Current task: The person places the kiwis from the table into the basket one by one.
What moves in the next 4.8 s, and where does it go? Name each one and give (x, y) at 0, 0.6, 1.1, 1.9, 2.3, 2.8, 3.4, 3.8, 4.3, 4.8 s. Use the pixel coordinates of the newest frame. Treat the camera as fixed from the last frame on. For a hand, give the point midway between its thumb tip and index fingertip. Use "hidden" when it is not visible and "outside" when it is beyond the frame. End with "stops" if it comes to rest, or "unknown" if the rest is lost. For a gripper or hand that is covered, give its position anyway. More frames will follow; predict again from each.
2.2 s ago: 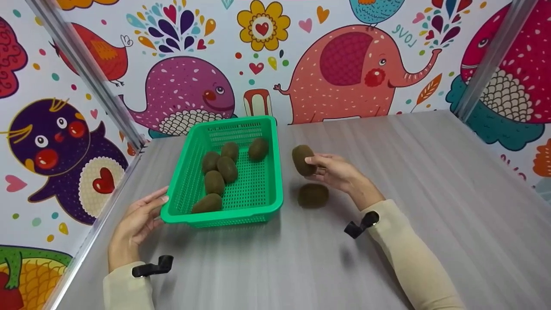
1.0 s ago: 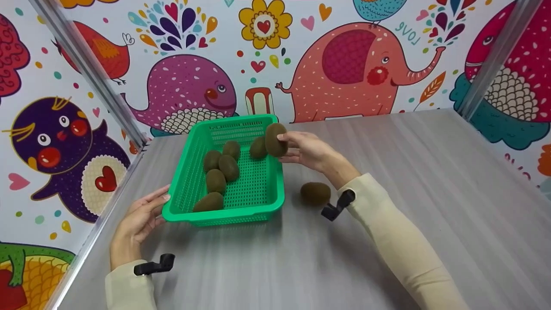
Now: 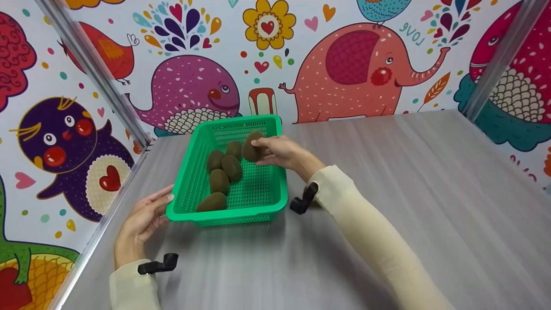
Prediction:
brown kiwi: (254, 146) (249, 156) (248, 161) (255, 166) stops
right hand: (255, 145) (253, 151) (255, 152) (257, 142) (271, 142) (286, 156) (300, 173) (306, 180) (310, 182) (312, 188)

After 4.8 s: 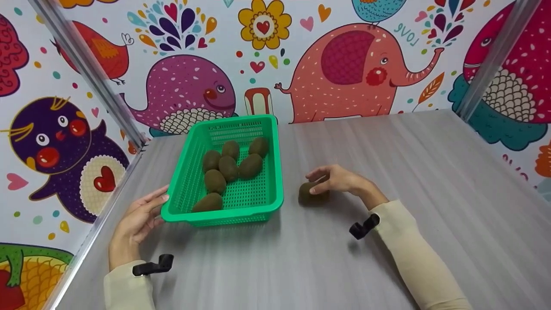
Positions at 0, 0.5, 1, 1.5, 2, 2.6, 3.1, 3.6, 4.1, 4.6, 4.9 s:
brown kiwi: (313, 194) (313, 194) (311, 191) (309, 179) (305, 175) (295, 167) (279, 164) (268, 163) (252, 164) (240, 173) (238, 179)
right hand: (308, 188) (308, 195) (307, 192) (305, 180) (303, 173) (294, 165) (279, 161) (267, 160) (250, 159) (239, 168) (233, 176)

